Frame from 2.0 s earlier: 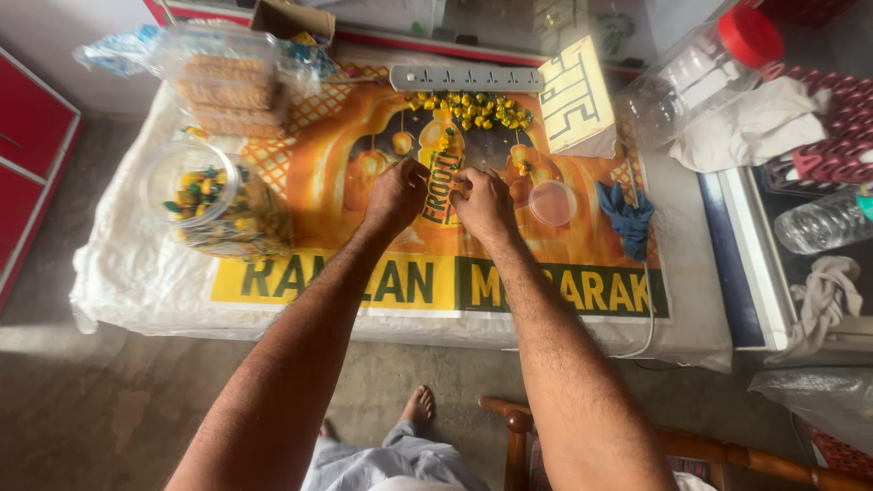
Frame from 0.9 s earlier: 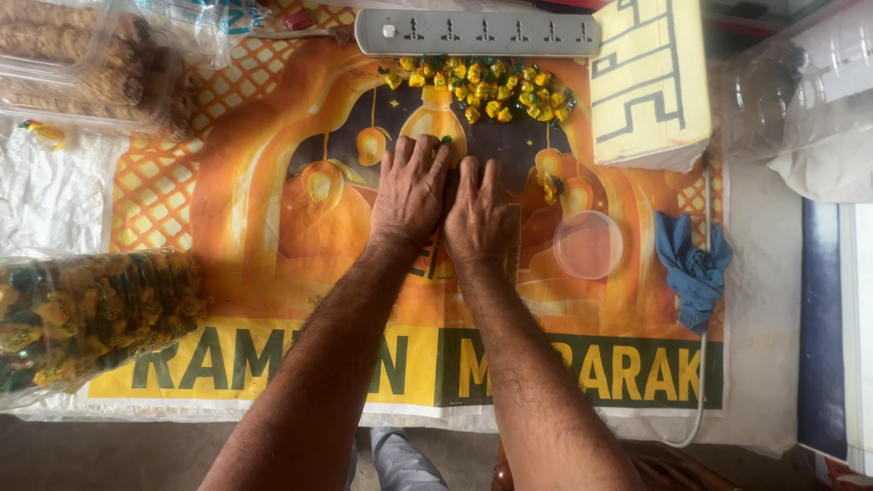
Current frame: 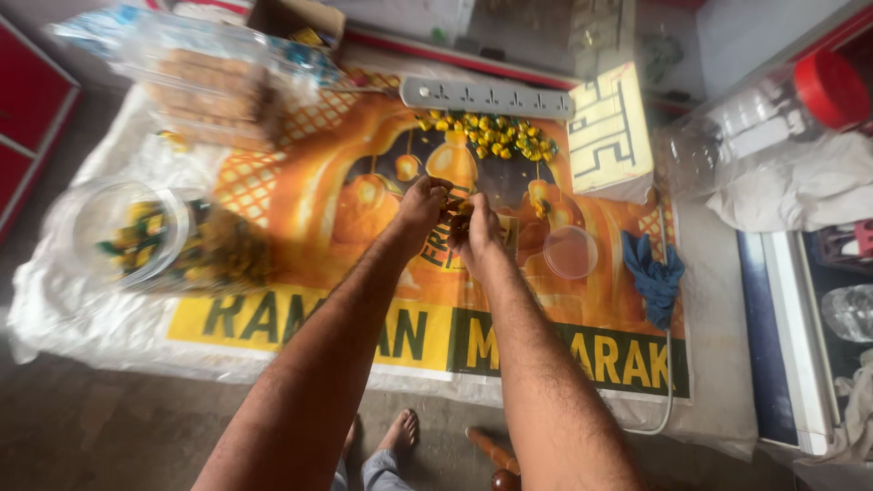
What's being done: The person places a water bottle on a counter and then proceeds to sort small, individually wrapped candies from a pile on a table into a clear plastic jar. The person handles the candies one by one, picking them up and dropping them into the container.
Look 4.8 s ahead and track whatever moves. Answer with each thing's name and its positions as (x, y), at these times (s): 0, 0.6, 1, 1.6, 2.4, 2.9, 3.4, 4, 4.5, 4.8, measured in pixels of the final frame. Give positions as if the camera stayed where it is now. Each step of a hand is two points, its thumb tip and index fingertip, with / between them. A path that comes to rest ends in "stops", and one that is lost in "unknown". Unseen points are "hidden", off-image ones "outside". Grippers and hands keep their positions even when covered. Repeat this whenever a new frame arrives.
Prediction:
handful of yellow-green wrapped candies: (458, 211) (316, 168) (180, 184) (137, 152) (135, 196) (121, 195) (105, 194) (139, 183) hidden hidden
left hand: (441, 187)/(450, 185) (305, 128)/(332, 124) (224, 131)/(245, 132) (149, 122)/(174, 138) (163, 152)/(210, 174) (102, 127)/(158, 127) (80, 122)/(159, 120) (152, 143)/(182, 139) (45, 115)/(146, 136) (105, 149)/(173, 147)
right hand: (475, 197)/(457, 211) (335, 148)/(322, 146) (173, 193)/(154, 163) (110, 175)/(119, 165) (140, 193)/(117, 154) (130, 200)/(127, 166) (103, 194)/(116, 184) (138, 194)/(137, 177) (114, 205)/(113, 175) (112, 205)/(102, 182)

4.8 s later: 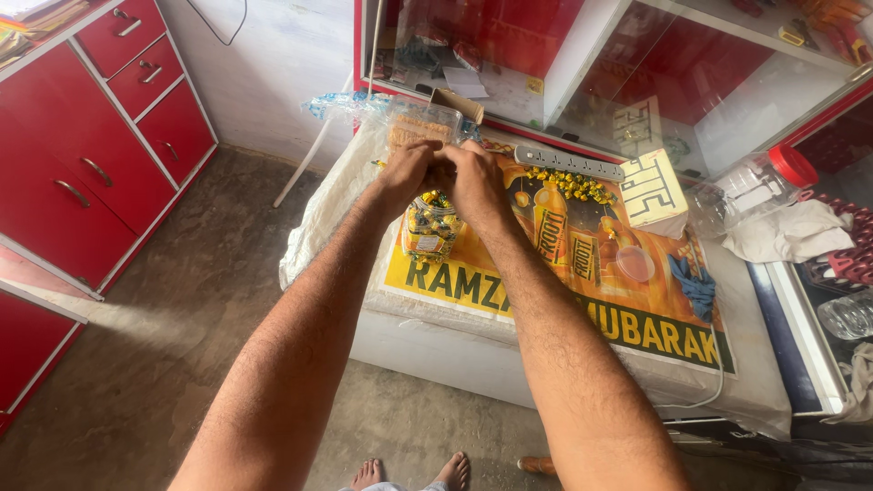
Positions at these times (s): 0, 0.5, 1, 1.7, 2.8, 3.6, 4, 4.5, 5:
handful of yellow-green wrapped candies: (589, 190) (589, 190) (589, 190) (589, 190) (589, 190) (571, 198) (559, 215) (544, 207) (541, 230)
left hand: (435, 147)/(450, 153) (429, 161)/(435, 153) (450, 155)/(460, 151) (553, 193)/(551, 190) (571, 205)/(568, 178) (569, 204)/(568, 182) (555, 217)/(559, 203) (535, 193)/(552, 202) (521, 216)/(536, 221)
right hand: (438, 173)/(437, 161) (451, 182)/(450, 167) (463, 181)/(461, 172) (544, 207)/(551, 197) (583, 232)/(610, 212) (576, 204)/(578, 191) (577, 237)/(574, 217) (565, 188)/(561, 193) (563, 232)/(555, 210)

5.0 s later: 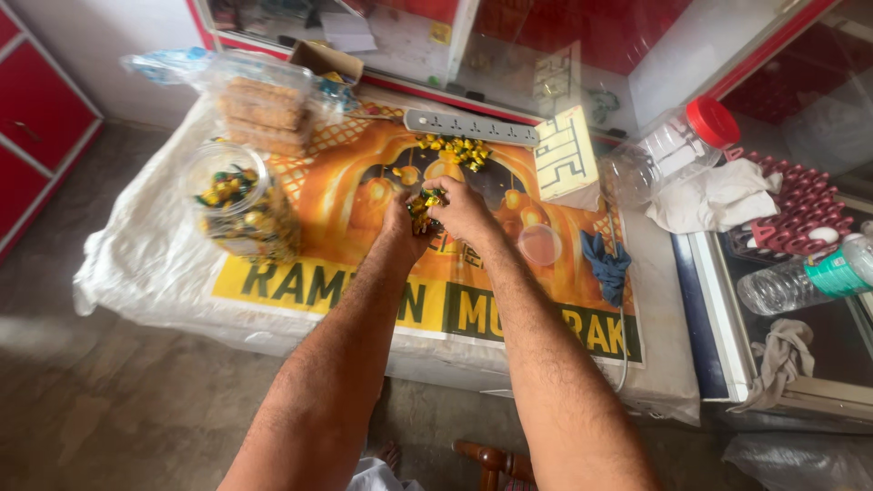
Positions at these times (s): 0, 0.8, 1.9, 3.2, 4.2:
handful of yellow-green wrapped candies: (426, 210) (376, 193) (222, 114) (215, 138) (227, 110)
left hand: (407, 194)/(425, 199) (363, 169)/(377, 174) (195, 90)/(213, 93) (189, 117)/(210, 126) (197, 80)/(223, 94)
right hand: (435, 214)/(428, 188) (366, 172)/(360, 171) (226, 105)/(223, 92) (225, 204)/(218, 194) (262, 130)/(260, 142)

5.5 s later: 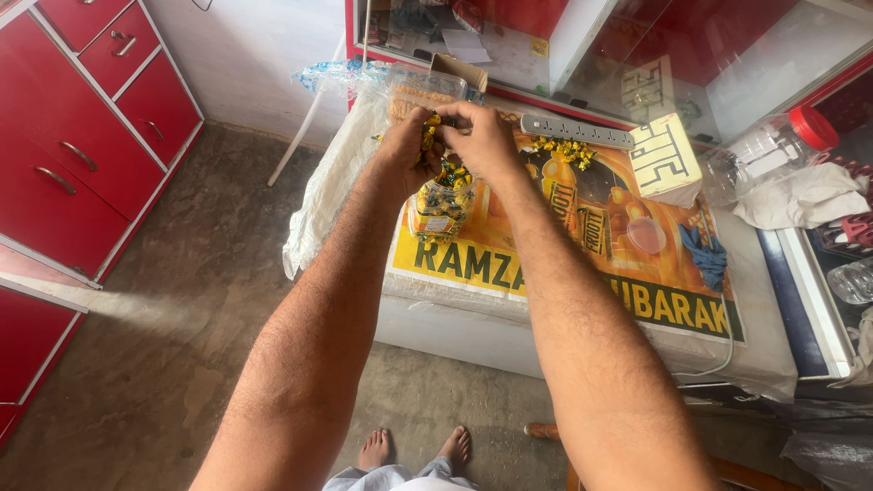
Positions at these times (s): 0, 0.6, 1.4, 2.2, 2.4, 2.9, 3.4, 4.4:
right hand: (440, 130)/(436, 113) (468, 129)/(465, 125) (458, 125)/(457, 130) (448, 145)/(446, 126) (433, 143)/(431, 127) (431, 146)/(434, 130) (430, 147)/(433, 135) (434, 138)/(432, 125)

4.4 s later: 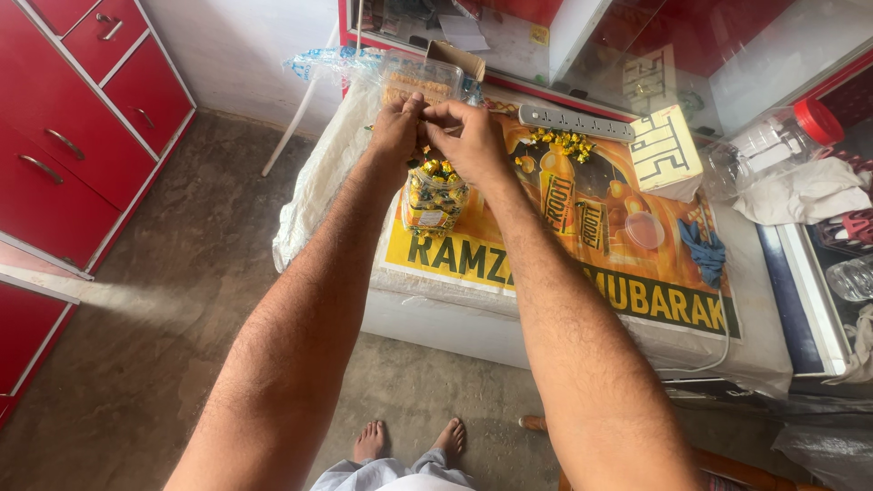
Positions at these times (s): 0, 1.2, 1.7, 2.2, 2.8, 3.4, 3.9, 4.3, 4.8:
handful of yellow-green wrapped candies: (421, 140) (423, 140) (424, 143) (430, 143) (439, 137) (432, 140) (441, 135) (436, 142) (430, 143)
left hand: (414, 95)/(426, 113) (421, 98)/(437, 109) (415, 110)/(425, 96) (423, 116)/(421, 88) (431, 112)/(426, 89) (428, 93)/(441, 113) (439, 103)/(447, 112) (437, 115)/(450, 124) (434, 118)/(445, 124)
right hand: (427, 130)/(426, 117) (458, 102)/(459, 102) (436, 131)/(430, 124) (440, 130)/(435, 128) (453, 137)/(452, 125) (439, 136)/(436, 126) (444, 137)/(442, 133) (463, 126)/(465, 120) (461, 149)/(457, 141)

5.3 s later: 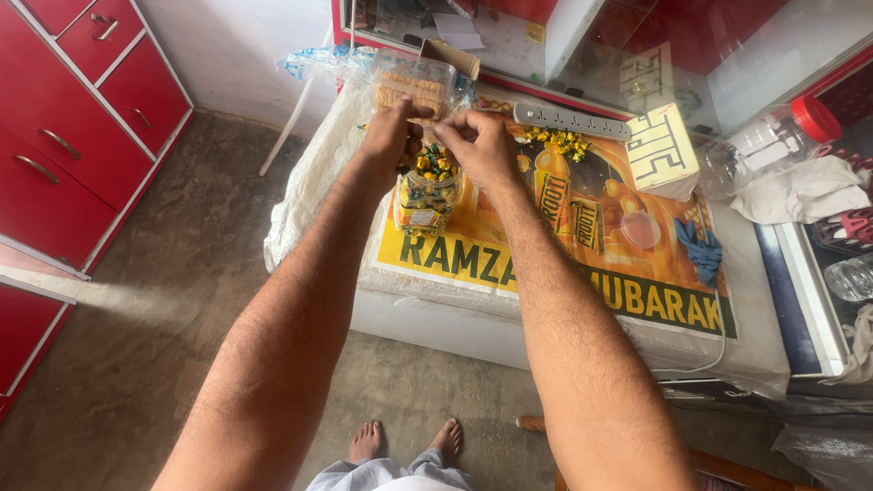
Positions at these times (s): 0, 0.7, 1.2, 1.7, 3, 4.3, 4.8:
left hand: (405, 100)/(432, 113) (411, 95)/(420, 81) (418, 97)/(421, 84) (414, 110)/(413, 82) (426, 97)/(442, 77) (528, 122)/(533, 120) (531, 192)/(533, 180)
right hand: (438, 133)/(443, 132) (428, 131)/(425, 113) (444, 144)/(450, 121) (433, 131)/(437, 124) (439, 127)/(437, 116) (517, 169)/(529, 150) (544, 199)/(553, 180)

